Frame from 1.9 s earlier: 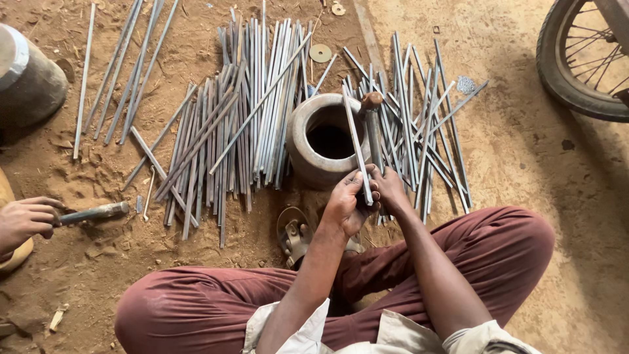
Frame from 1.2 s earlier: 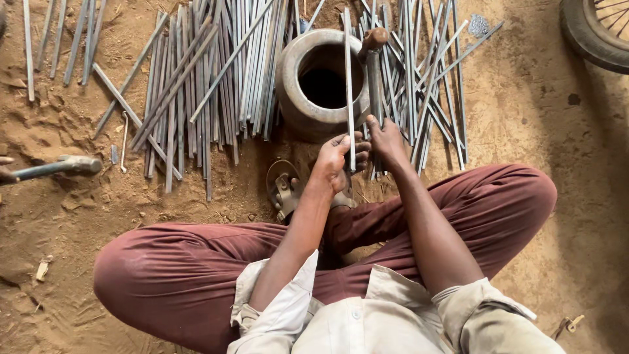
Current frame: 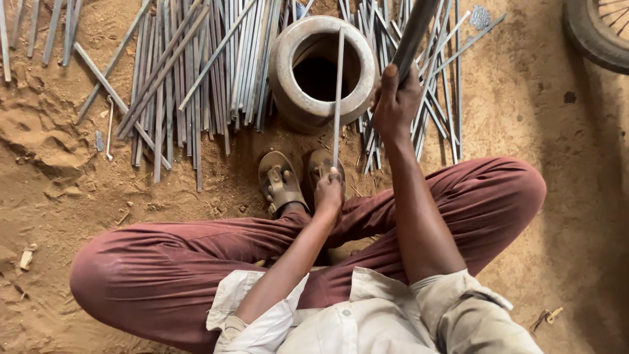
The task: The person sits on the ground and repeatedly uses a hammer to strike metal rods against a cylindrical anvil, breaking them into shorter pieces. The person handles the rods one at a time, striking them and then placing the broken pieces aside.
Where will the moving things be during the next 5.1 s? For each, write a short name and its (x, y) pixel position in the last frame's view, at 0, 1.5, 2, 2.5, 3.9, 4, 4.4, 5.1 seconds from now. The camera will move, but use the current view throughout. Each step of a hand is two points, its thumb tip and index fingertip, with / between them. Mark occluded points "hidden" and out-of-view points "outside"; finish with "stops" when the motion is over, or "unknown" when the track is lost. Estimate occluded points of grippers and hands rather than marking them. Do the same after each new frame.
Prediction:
hammer with steel pipe handle: (413, 34) (375, 68) (456, 66) (443, 72) (359, 71) (338, 77) (371, 74) (369, 78)
square steel rod, silver-grey: (338, 100) (333, 99) (325, 93) (337, 95) (315, 92) stops
left hand: (333, 167)/(338, 180) (357, 148)/(364, 151) (396, 129)/(392, 142) (277, 95)/(269, 67) (315, 137)/(320, 149) (317, 136)/(322, 147) (318, 135)/(325, 151) (320, 147)/(329, 158)
right hand: (389, 69)/(383, 77) (376, 82)/(364, 98) (470, 83)/(441, 92) (450, 95)/(429, 105) (348, 98)/(345, 100) (343, 110)/(342, 115) (367, 101)/(365, 115) (364, 105)/(363, 118)

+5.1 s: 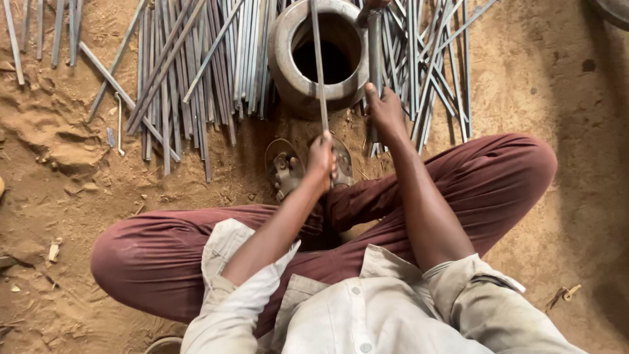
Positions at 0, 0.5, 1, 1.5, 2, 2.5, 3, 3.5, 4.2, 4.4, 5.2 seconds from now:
hammer with steel pipe handle: (375, 57) (406, 22) (382, 35) (403, 21) (404, 17) (423, 17) (353, 36) (401, 19) (365, 50) (369, 51) (350, 32)
square steel rod, silver-grey: (320, 77) (328, 85) (328, 77) (328, 82) (329, 79) (326, 83) (326, 82) (330, 83) (331, 89) (333, 88) (324, 82)
left hand: (327, 132)/(336, 143) (332, 148)/(337, 157) (331, 147)/(338, 156) (327, 145)/(337, 158) (336, 144)/(338, 154) (322, 141)/(333, 154) (325, 150)/(335, 164) (327, 146)/(337, 159) (343, 141)/(349, 152) (345, 143)/(349, 153) (334, 156)/(338, 160)
right hand: (371, 86)/(370, 100) (388, 53)/(384, 53) (374, 57)/(368, 72) (384, 30)/(376, 35) (390, 31)/(387, 38) (408, 34)/(397, 29) (347, 56)/(354, 61) (383, 33)/(374, 41) (362, 78)/(364, 95) (366, 75)/(362, 93) (346, 50)/(344, 67)

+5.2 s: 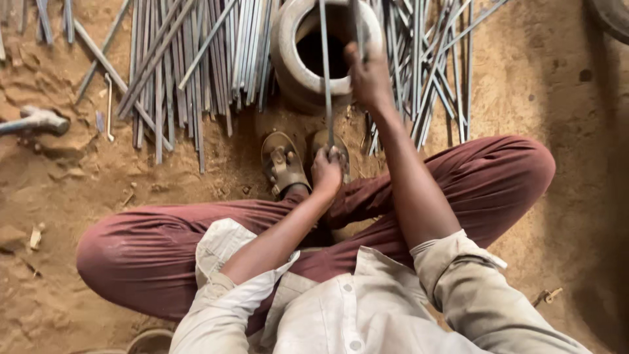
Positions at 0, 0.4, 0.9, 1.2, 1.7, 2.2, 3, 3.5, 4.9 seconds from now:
hammer with steel pipe handle: (358, 29) (352, 37) (414, 13) (349, 33) (362, 36) (358, 42) stops
square steel rod, silver-grey: (327, 79) (331, 78) (329, 81) (327, 80) (331, 82) (336, 78) (346, 67) (340, 62) (337, 61)
left hand: (334, 154)/(338, 158) (338, 149)/(341, 155) (327, 142)/(335, 158) (328, 137)/(337, 155) (341, 144)/(344, 150) (337, 116)/(354, 122) (346, 81)/(365, 75) (339, 86)/(358, 83) (337, 86)/(355, 80)
right hand: (353, 47)/(349, 64) (352, 63)/(350, 82) (404, 38)/(386, 43) (350, 51)/(350, 72) (359, 64)/(358, 86) (357, 60)/(354, 81) (359, 66)/(352, 74) (356, 64)/(353, 82) (356, 64)/(350, 83)

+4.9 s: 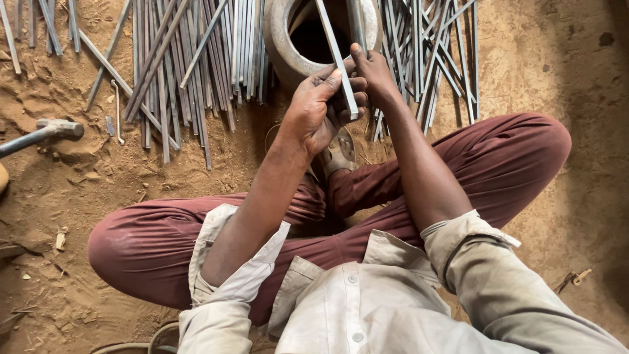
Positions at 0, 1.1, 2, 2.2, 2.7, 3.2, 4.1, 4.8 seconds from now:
hammer with steel pipe handle: (357, 25) (358, 28) (379, 30) (364, 33) (385, 33) (376, 39) (375, 34) (412, 28)
square steel rod, silver-grey: (332, 41) (327, 44) (327, 50) (334, 50) (343, 43) (347, 30) (352, 32) (337, 55)
left hand: (334, 68)/(352, 60) (331, 77)/(343, 77) (332, 95)/(335, 99) (334, 93)/(334, 95) (335, 91)/(347, 98) (338, 60)/(360, 60) (349, 53)/(374, 55) (340, 106)/(342, 104)
right hand: (356, 45)/(351, 65) (356, 48)/(354, 71) (367, 60)/(363, 71) (364, 63)/(366, 79) (379, 67)/(376, 84) (374, 67)/(371, 86) (369, 74)/(366, 83) (397, 57)/(387, 69)

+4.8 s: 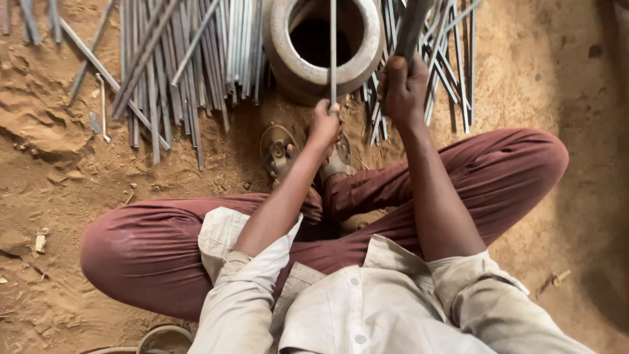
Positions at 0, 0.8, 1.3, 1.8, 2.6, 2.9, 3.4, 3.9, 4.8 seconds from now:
hammer with steel pipe handle: (411, 28) (370, 37) (376, 45) (374, 49) (373, 42) (374, 44) (372, 50) (367, 51) (376, 40)
square steel rod, silver-grey: (333, 54) (335, 44) (355, 41) (362, 46) hidden hidden hidden hidden hidden
square steel rod, brownish grey: (145, 41) (145, 41) (145, 41) (145, 41) (145, 41) (145, 41) (145, 41) (181, 36) (328, 69)
left hand: (336, 106)/(339, 104) (331, 81)/(345, 83) (349, 53)/(373, 60) (359, 67)/(374, 75) (316, 22)/(308, 34) (203, 86)/(190, 78) (172, 91)/(152, 75) (168, 105)/(161, 103) (325, 96)/(325, 94)
right hand: (396, 57)/(386, 69) (373, 66)/(373, 88) (373, 66)/(364, 81) (368, 72)/(360, 82) (365, 67)/(363, 87) (366, 72)/(363, 90) (365, 82)/(362, 102) (360, 81)/(360, 101) (366, 65)/(359, 82)

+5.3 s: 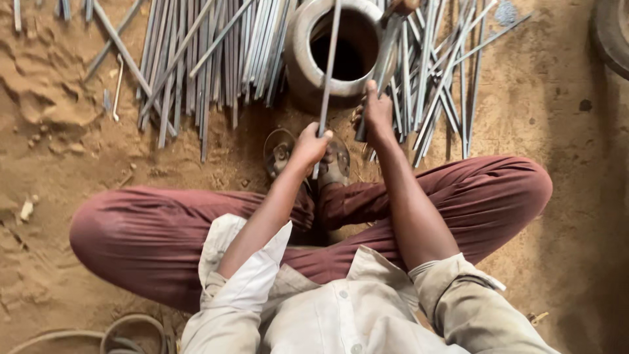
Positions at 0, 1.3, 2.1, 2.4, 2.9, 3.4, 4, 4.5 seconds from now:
hammer with steel pipe handle: (386, 57) (381, 65) (383, 55) (381, 54) (394, 53) (373, 59) hidden hidden
square steel rod, brownish grey: (327, 84) (329, 106) (330, 99) (328, 96) (327, 90) (329, 99) (350, 99) (355, 98)
left hand: (331, 133)/(327, 136) (342, 145)/(333, 145) (338, 146)/(333, 154) (335, 143)/(339, 144) (331, 143)/(336, 156) (337, 139)/(344, 145) (351, 99)/(366, 85) (346, 82)/(363, 80)
right hand: (372, 82)/(364, 99) (372, 77)/(367, 95) (376, 65)/(370, 81) (376, 70)/(371, 88) (410, 34)/(391, 42) (371, 64)/(367, 82) (374, 72)/(367, 84) (372, 77)/(366, 88)

